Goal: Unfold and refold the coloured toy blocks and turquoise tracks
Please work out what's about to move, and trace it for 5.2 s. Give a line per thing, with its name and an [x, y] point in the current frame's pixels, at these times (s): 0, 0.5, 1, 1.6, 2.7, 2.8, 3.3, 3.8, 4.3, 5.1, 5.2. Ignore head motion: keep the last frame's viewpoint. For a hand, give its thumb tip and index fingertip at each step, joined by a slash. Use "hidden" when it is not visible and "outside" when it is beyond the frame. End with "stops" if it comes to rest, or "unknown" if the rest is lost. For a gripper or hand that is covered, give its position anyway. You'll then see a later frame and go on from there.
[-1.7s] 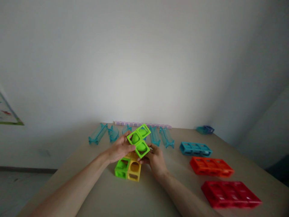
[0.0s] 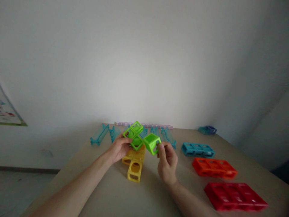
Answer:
green three-cube block: [134, 135] [134, 141] [134, 142] [140, 134] [140, 134] [140, 134] [140, 134] [137, 136] [135, 139] [191, 130] [191, 133]
single green cube: [152, 143] [144, 143] [141, 148] [145, 142] [145, 142] [145, 142] [145, 142] [141, 145] [141, 147] [194, 136] [194, 138]
left hand: [134, 141]/[135, 133] [137, 142]/[134, 136] [136, 143]/[134, 131] [138, 142]/[139, 132] [140, 145]/[142, 136] [140, 145]/[142, 136] [140, 145]/[142, 136] [137, 141]/[138, 134] [138, 141]/[139, 136] [134, 144]/[138, 139] [134, 145]/[138, 140]
right hand: [159, 145]/[156, 149] [149, 145]/[147, 146] [146, 149]/[145, 138] [151, 144]/[153, 135] [149, 146]/[150, 137] [149, 145]/[150, 137] [149, 146]/[150, 137] [146, 149]/[148, 140] [145, 151]/[148, 141] [194, 127]/[195, 124] [194, 130]/[195, 128]

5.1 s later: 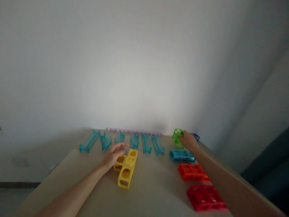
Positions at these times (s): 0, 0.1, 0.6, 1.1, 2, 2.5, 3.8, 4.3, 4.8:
yellow multi-cube block: [126, 168] [126, 168] [126, 168] [128, 163] [126, 159] [131, 159] [132, 155] [133, 151] [132, 152]
single yellow cube: [133, 154] [133, 154] [133, 154] [130, 150] [128, 145] [122, 142] [119, 137] [123, 139] [122, 139]
left hand: [126, 151]/[129, 146] [125, 152]/[129, 147] [123, 151]/[127, 149] [125, 147]/[126, 143] [125, 147]/[128, 148] [122, 143]/[123, 144] [120, 143]/[124, 137] [124, 144]/[123, 139] [124, 145]/[122, 139]
right hand: [180, 135]/[181, 132] [180, 137]/[181, 135] [133, 155]/[136, 155] [133, 154]/[130, 157] [132, 152]/[126, 152] [132, 154]/[131, 148] [133, 153]/[128, 155] [138, 148]/[132, 150] [136, 149]/[131, 151]

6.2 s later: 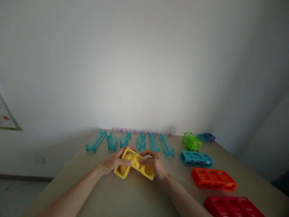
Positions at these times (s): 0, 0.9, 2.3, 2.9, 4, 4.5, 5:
yellow multi-cube block: [135, 162] [128, 149] [132, 152] [134, 154] [171, 127] [175, 139] [177, 139]
single yellow cube: [122, 170] [124, 159] [127, 160] [129, 162] hidden hidden hidden
left hand: [131, 163]/[135, 150] [130, 146]/[130, 145] [134, 153]/[129, 141] [135, 154]/[130, 137] [131, 146]/[136, 145] [130, 147]/[136, 149] [131, 148]/[135, 151]
right hand: [142, 161]/[140, 156] [145, 153]/[150, 143] [135, 158]/[137, 145] [142, 150]/[139, 149] [171, 122]/[178, 126] [173, 132]/[179, 133] [155, 146]/[166, 139]

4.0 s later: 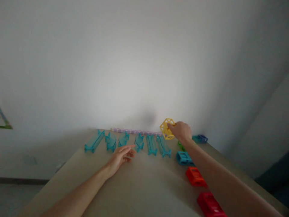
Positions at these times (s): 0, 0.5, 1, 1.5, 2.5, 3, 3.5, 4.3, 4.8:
yellow multi-cube block: [168, 128] [172, 140] stops
wavy turquoise track: [163, 146] [163, 146] [163, 146] [155, 142] [133, 150] [135, 156] [136, 155] [157, 143] [157, 143]
left hand: [130, 146]/[135, 146] [130, 147]/[135, 149] [130, 148]/[134, 151] [132, 150]/[135, 153] [131, 147]/[133, 148] [135, 152]/[136, 152] [135, 152]/[136, 153] [134, 154]/[137, 151] [134, 154]/[137, 152]
right hand: [169, 124]/[175, 128] [170, 133]/[175, 135] [153, 147]/[164, 140] [151, 147]/[155, 145] [135, 159]/[136, 158] [134, 158]/[137, 154] [136, 157]/[138, 153] [155, 145]/[157, 143] [154, 145]/[158, 141]

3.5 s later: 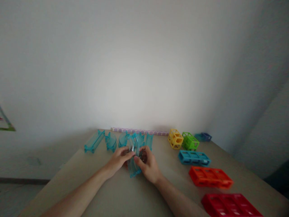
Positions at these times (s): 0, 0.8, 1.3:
wavy turquoise track: [135, 156] [158, 142] [158, 142]
right hand: [135, 157]/[138, 152] [156, 145]/[158, 143] [155, 144]/[159, 140]

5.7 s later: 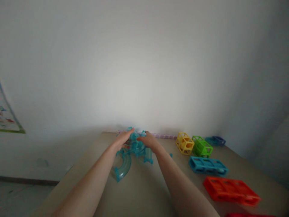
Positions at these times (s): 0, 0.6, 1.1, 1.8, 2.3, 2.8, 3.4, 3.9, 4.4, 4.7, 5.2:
long turquoise track: [149, 155] [149, 155] [149, 155] [149, 155] [136, 157] [129, 159] [137, 166] [129, 172] [128, 168] [129, 165] [131, 159]
wavy turquoise track: [171, 156] [160, 149] [156, 148] [150, 143] [148, 148] [150, 144] [142, 161] [141, 164] [140, 163] [138, 165] [144, 162]
left hand: [135, 129]/[134, 137] [147, 166]/[151, 153] [141, 160]/[142, 147] [139, 156]/[140, 147] [133, 150]/[129, 148] [130, 149]/[128, 143] [132, 150]/[132, 147] [122, 140]/[125, 152] [119, 141]/[126, 145] [121, 141]/[126, 145] [121, 141]/[126, 141]
right hand: [138, 139]/[139, 135] [165, 158]/[164, 155] [162, 148]/[157, 153] [154, 152]/[151, 148] [155, 148]/[149, 154] [151, 152]/[149, 153] [144, 158]/[141, 168] [140, 163]/[140, 170] [142, 159]/[141, 169] [140, 161]/[141, 170] [147, 154]/[146, 163]

